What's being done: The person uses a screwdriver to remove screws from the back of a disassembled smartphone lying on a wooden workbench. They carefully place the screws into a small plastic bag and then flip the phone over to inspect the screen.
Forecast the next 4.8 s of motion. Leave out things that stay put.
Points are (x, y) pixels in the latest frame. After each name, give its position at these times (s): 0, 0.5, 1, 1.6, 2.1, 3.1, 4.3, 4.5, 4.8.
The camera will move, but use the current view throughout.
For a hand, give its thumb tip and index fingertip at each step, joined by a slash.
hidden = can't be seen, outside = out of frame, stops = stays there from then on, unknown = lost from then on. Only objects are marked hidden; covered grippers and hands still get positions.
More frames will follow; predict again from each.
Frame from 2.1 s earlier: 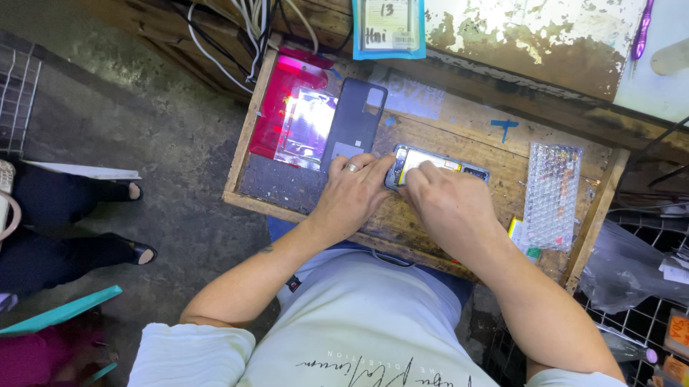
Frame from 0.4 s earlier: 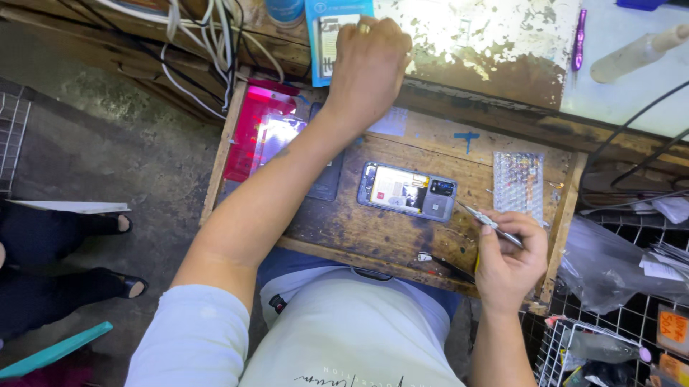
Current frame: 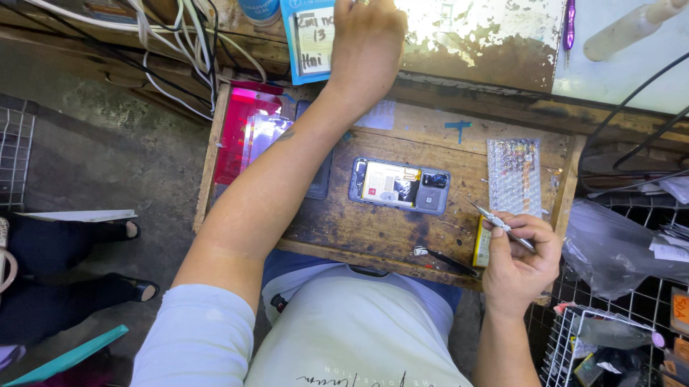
silver precision screwdriver: (504, 227) (514, 223) (472, 212) (408, 201) (398, 199) (361, 184) hidden hidden hidden
left hand: (392, 31)/(392, 36) (394, 14)/(391, 13) (356, 170)/(361, 160) (355, 212)/(359, 193) (355, 216)/(355, 202) (339, 196)/(345, 168) (353, 204)/(337, 155) stops
right hand: (499, 227)/(517, 232) (503, 220)/(538, 223) (458, 213)/(504, 201) (401, 209)/(439, 182) (387, 210)/(412, 179) (357, 190)/(361, 172) (362, 195)/(358, 184) stops

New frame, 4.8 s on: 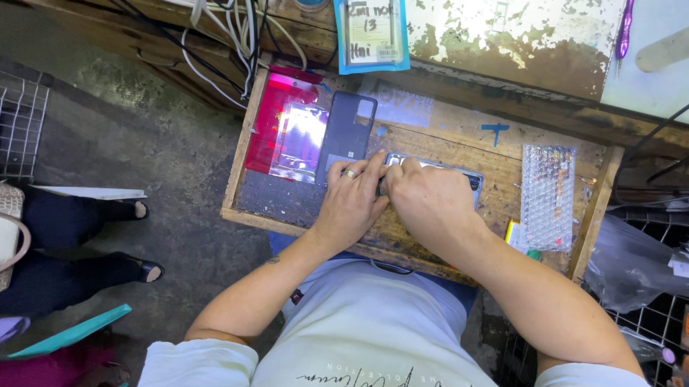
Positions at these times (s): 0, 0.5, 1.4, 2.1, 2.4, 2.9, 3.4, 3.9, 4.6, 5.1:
silver precision screwdriver: hidden (493, 188) (567, 225) (539, 205) (522, 210) (501, 217) (494, 211) (496, 172) hidden hidden
left hand: (386, 200)/(380, 152) (406, 133)/(410, 113) (460, 11)/(454, 7) (432, 185)/(429, 183) (430, 208)/(425, 202) (432, 207)/(429, 198) (442, 214)/(440, 206) (451, 177)/(470, 159) (447, 192)/(465, 162) (430, 211)/(446, 161)
right hand: (405, 194)/(401, 181) (482, 191)/(502, 182) (553, 223)/(599, 229) (521, 205)/(571, 202) (505, 211)/(555, 202) (486, 221)/(541, 209) (478, 218)/(525, 195) (479, 175)/(509, 157) (473, 178)/(480, 169) (466, 173)/(483, 173)

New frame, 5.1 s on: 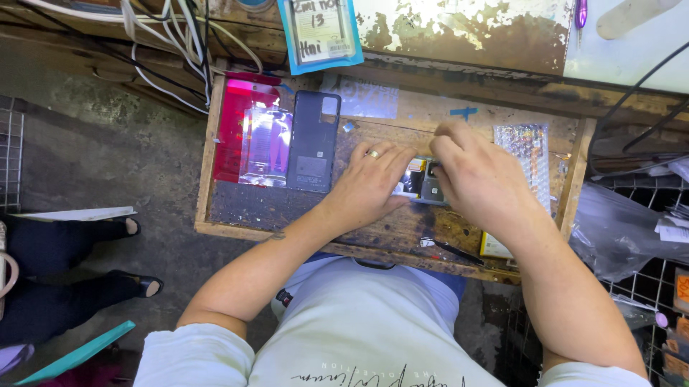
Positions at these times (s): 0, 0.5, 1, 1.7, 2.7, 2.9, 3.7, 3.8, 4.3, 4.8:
silver precision screwdriver: hidden hidden hidden (510, 180) (506, 193) (506, 195) (528, 197) (534, 191) (513, 179) (493, 185)
left hand: (406, 204)/(415, 151) (405, 203)/(415, 151) (405, 203)/(414, 152) (403, 12)/(397, 22) (400, 4)/(395, 3) (400, 2)/outside (419, 34)/(412, 38) (427, 90)/(421, 92) (428, 179)/(433, 184) (425, 184)/(426, 188)
right hand: (436, 162)/(452, 160) (436, 160)/(450, 154) (441, 156)/(453, 153) (504, 182)/(517, 180) (499, 193)/(523, 183) (499, 197)/(524, 186) (513, 195)/(561, 194) (518, 190)/(569, 188) (500, 184)/(552, 171) (480, 191)/(528, 174)

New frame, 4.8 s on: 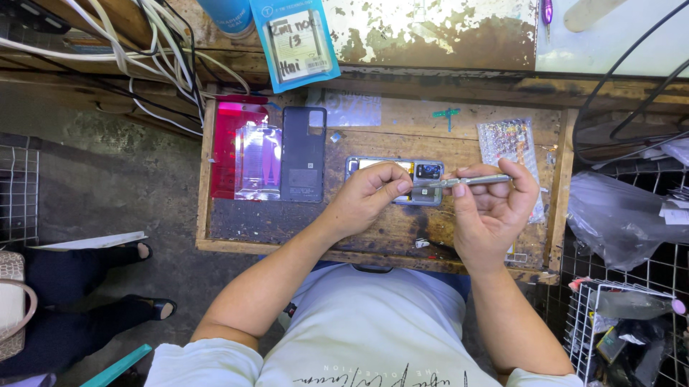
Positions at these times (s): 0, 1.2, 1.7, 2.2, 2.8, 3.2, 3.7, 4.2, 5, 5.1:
silver precision screwdriver: (472, 181) (437, 180) hidden hidden hidden hidden (467, 189) (502, 192) (466, 188) (466, 189)
left hand: (408, 186)/(410, 190) (392, 194)/(414, 180) (396, 200)/(406, 164) (376, 206)/(377, 151) (376, 207)/(374, 156) (355, 133)/(357, 124) (367, 25)/(358, 32) (368, 10)/(363, 3) (402, 187)/(405, 190) (403, 187)/(405, 190)
right hand: (460, 188)/(504, 167) (430, 184)/(446, 168) (419, 187)/(431, 187) (414, 178)/(431, 179) (419, 185)/(435, 184) (426, 185)/(426, 179) (472, 198)/(478, 193) (488, 191)/(531, 184) (454, 195)/(495, 178) (451, 195)/(492, 175)

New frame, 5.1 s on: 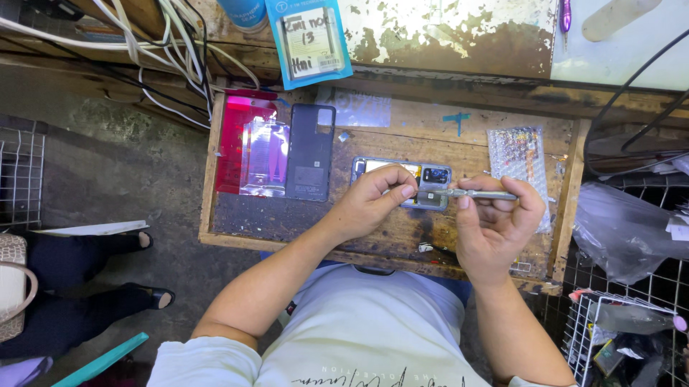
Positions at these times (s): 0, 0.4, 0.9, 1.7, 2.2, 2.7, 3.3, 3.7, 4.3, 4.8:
silver precision screwdriver: (478, 195) (477, 195) (446, 202) hidden hidden hidden (455, 199) (522, 200) (515, 187) (509, 190)
left hand: (413, 189)/(414, 192) (427, 195)/(423, 197) (404, 211)/(422, 198) (386, 208)/(392, 164) (389, 207)/(386, 165) (386, 207)/(392, 161) (383, 23)/(380, 24) unknown
right hand: (462, 200)/(505, 182) (465, 204)/(498, 178) (437, 208)/(455, 190) (425, 212)/(440, 205) (426, 207)/(444, 211) (426, 212)/(444, 211) (458, 211)/(463, 205) (513, 199)/(531, 199) (501, 191)/(557, 180) (495, 193)/(546, 179)

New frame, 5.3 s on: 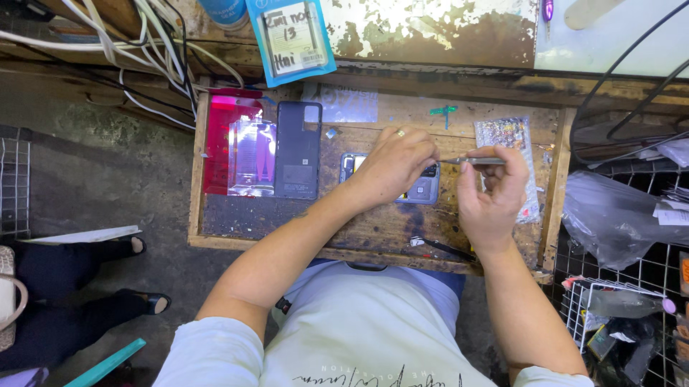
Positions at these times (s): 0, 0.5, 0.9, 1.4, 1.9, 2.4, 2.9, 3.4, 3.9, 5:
silver precision screwdriver: (477, 161) (456, 162) hidden hidden hidden hidden (475, 157) (498, 183) (515, 185) (510, 188)
left hand: (429, 164)/(432, 160) (404, 171)/(429, 159) (411, 174)/(420, 156) (366, 202)/(363, 164) (363, 205)/(358, 168) (363, 204)/(363, 169) (376, 41)/(372, 45) (375, 34)/(372, 29) (410, 43)/(408, 46) (421, 80)/(420, 61)
right hand: (462, 165)/(495, 147) (447, 164)/(466, 147) (433, 163)/(452, 159) (434, 155)/(447, 154) (427, 158)/(447, 153) (433, 158)/(454, 159) (476, 164)/(486, 159) (495, 185)/(505, 182) (503, 181)/(524, 186) (496, 184)/(534, 186)

